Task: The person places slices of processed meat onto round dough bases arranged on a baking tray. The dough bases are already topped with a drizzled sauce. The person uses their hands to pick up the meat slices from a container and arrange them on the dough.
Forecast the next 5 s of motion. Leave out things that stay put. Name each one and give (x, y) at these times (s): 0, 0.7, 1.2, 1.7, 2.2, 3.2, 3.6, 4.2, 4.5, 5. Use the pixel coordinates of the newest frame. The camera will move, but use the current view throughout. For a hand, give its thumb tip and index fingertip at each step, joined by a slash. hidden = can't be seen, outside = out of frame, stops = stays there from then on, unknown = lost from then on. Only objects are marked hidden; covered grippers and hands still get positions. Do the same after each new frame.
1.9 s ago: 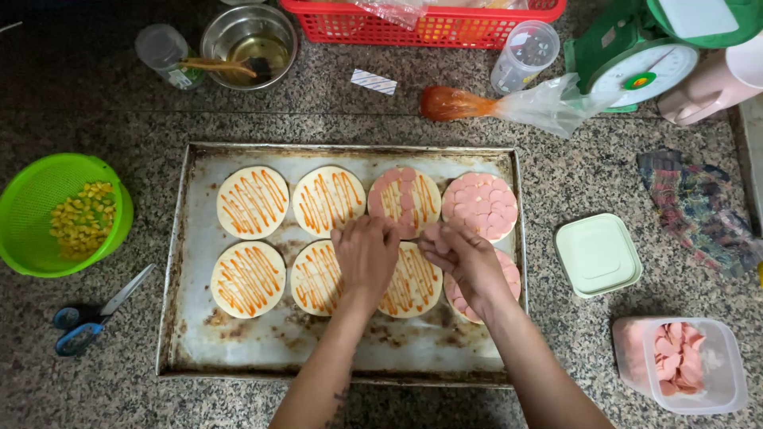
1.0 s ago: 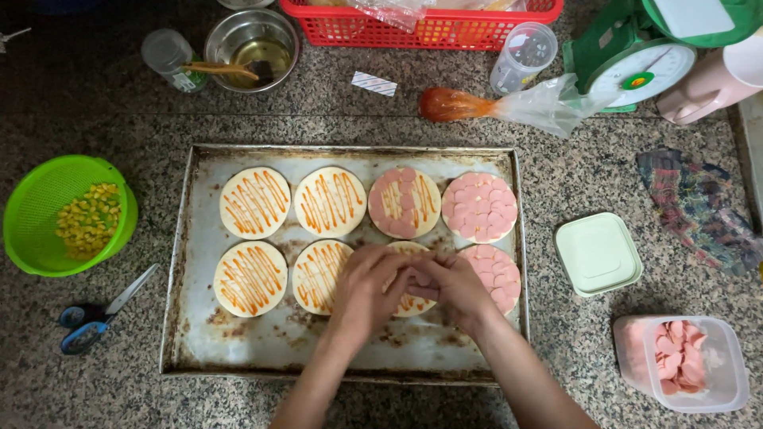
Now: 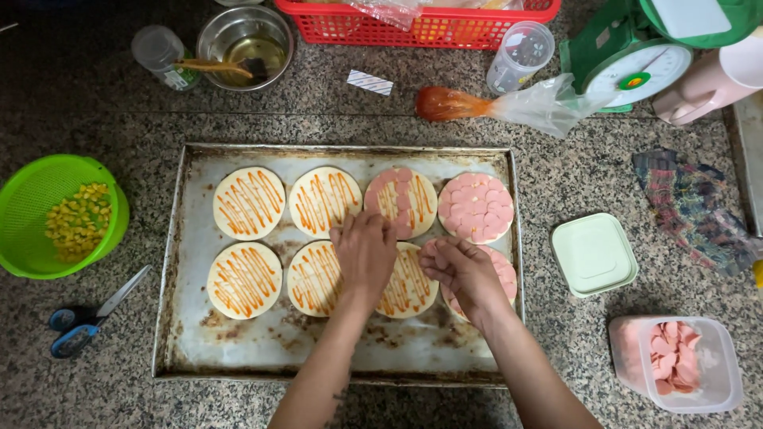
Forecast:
first handful of pink meat slices: (439, 257) (442, 249) (438, 245) (435, 239) (436, 231) (431, 227) (428, 229) (430, 231) (430, 229) (426, 235)
round pink meat slice: hidden hidden hidden (411, 232) (378, 190) (386, 185) stops
left hand: (392, 226)/(386, 231) (394, 231)/(385, 239) (405, 232)/(395, 239) (410, 237)/(404, 235) (382, 190)/(382, 189) (404, 188)/(396, 192) (391, 210)/(388, 210) (388, 201)/(380, 207) (387, 202)/(379, 205) (422, 228)/(414, 227)
right hand: (438, 243)/(432, 242) (445, 239)/(439, 239) (441, 232)/(434, 236) (442, 224)/(436, 234) (441, 221)/(436, 222) (438, 211)/(428, 214) (432, 222)/(423, 214) (433, 227)/(429, 222) (430, 220)/(425, 216) (432, 219)/(425, 225)

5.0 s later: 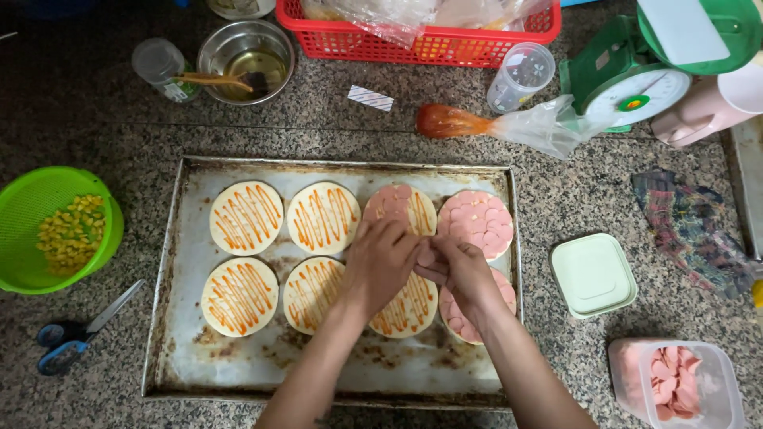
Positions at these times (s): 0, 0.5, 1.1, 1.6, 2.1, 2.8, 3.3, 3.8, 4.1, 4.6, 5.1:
left hand: (423, 248)/(415, 247) (381, 233)/(377, 237) (395, 231)/(385, 237) (371, 210)/(370, 211) (379, 210)/(373, 214) (382, 228)/(381, 227) (379, 222)/(372, 226) (440, 269)/(436, 267) (543, 323)/(534, 315) (595, 375)/(588, 363) (610, 377)/(600, 361)
right hand: (432, 238)/(425, 244) (437, 240)/(435, 242) (429, 242)/(428, 238) (419, 245)/(421, 228) (428, 238)/(426, 236) (427, 238)/(419, 236) (435, 238)/(426, 237) (628, 294)/(609, 285) (727, 374)/(716, 363) (658, 409)/(639, 382) (699, 400)/(680, 392)

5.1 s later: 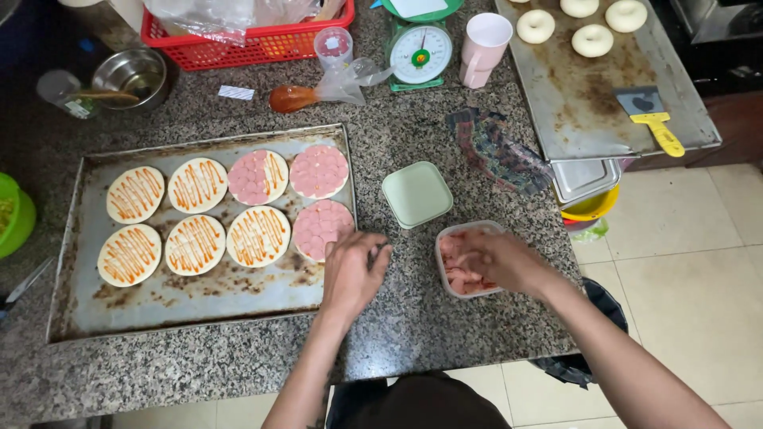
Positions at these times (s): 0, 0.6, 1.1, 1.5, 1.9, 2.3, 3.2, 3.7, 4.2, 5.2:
second handful of pink meat slices: hidden (458, 251) (473, 245) (403, 224) (306, 216) (283, 209) (296, 173) (307, 175) (298, 175) (304, 183)
round pink meat slice: hidden hidden hidden hidden hidden (257, 196) (236, 157) (269, 157) hidden hidden
left hand: (391, 250)/(389, 242) (387, 252)/(387, 244) (387, 253)/(385, 244) (364, 236)/(368, 222) (277, 224)/(280, 203) (238, 184)/(243, 186) (242, 161)/(240, 164) (267, 156)/(263, 159) (257, 150)/(260, 159) (281, 164)/(276, 172)
right hand: (467, 258)/(459, 258) (454, 291)/(456, 280) (473, 255)/(471, 245) (411, 208)/(390, 208) (303, 201)/(293, 204) (279, 198)/(272, 198) (295, 162)/(295, 178) (309, 164)/(307, 177) (299, 167)/(300, 178) (302, 172)/(300, 171)

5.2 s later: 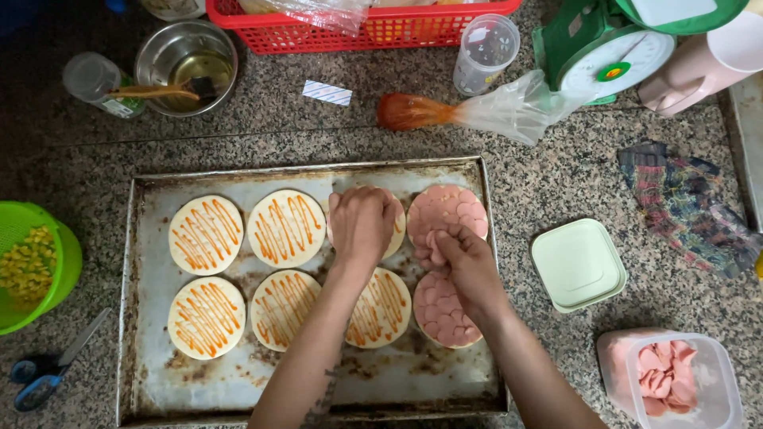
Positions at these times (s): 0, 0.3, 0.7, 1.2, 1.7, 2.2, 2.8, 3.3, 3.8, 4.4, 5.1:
second handful of pink meat slices: (438, 248) (437, 250) (435, 251) (441, 251) (441, 249) (435, 255) (435, 271) (434, 279) (437, 269) (439, 262) (423, 269)
left hand: (393, 206)/(385, 215) (391, 208)/(383, 214) (430, 230)/(424, 229) (391, 226)/(389, 233) (397, 220)/(386, 228) (427, 248)/(428, 236) (414, 259)/(415, 249) (415, 263)/(417, 259) (407, 252)/(403, 251) (392, 241)/(382, 246) (376, 247)/(371, 256)
right hand: (437, 235)/(430, 228) (431, 230)/(428, 229) (432, 227)/(430, 235) (431, 237)/(425, 227) (442, 237)/(436, 228) (440, 239)/(429, 227) (432, 251)/(421, 239) (427, 261)/(423, 259) (436, 257)/(430, 251) (438, 256)/(433, 249) (419, 263)/(417, 263)

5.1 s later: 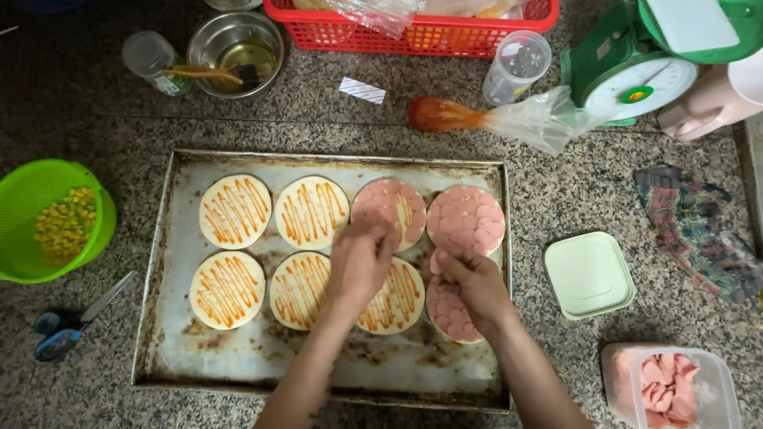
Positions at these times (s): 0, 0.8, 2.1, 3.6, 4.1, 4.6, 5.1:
second handful of pink meat slices: (441, 262) (438, 261) (452, 243) (454, 247) (449, 251) stops
left hand: (399, 235)/(393, 244) (417, 249)/(407, 249) (400, 201)/(395, 199) (435, 228)/(431, 225) (444, 255)/(436, 253) (401, 222)/(396, 232) (403, 226)/(396, 233)
right hand: (438, 255)/(435, 256) (437, 254)/(430, 253) (456, 232)/(444, 228) (466, 236)/(453, 221) (448, 245)/(445, 221) (465, 238)/(454, 222) (463, 240)/(450, 228)

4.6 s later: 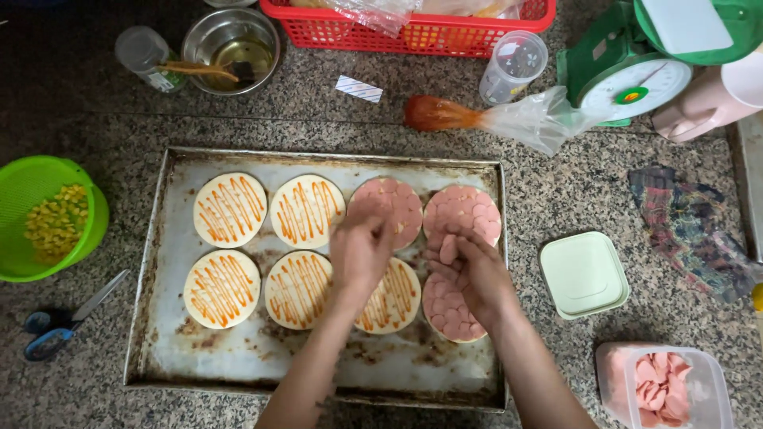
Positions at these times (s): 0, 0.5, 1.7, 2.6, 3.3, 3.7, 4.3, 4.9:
second handful of pink meat slices: (447, 249) (445, 253) (451, 375) (434, 291) (433, 288) (431, 289) (420, 295) (424, 294)
round pink meat slice: hidden hidden (441, 381) (360, 267) (382, 261) stops
left hand: (396, 222)/(391, 232) (398, 226)/(392, 233) (443, 408)/(449, 405) (370, 265)/(367, 266) (386, 264)/(377, 269) (385, 265)/(374, 269) (409, 302)/(404, 296) (369, 283)/(368, 285)
right hand: (460, 238)/(449, 222) (458, 240)/(445, 228) (440, 354)/(424, 367) (433, 293)/(429, 275) (434, 285)/(430, 270) (433, 286)/(429, 272) (409, 295)/(406, 285) (417, 303)/(410, 285)

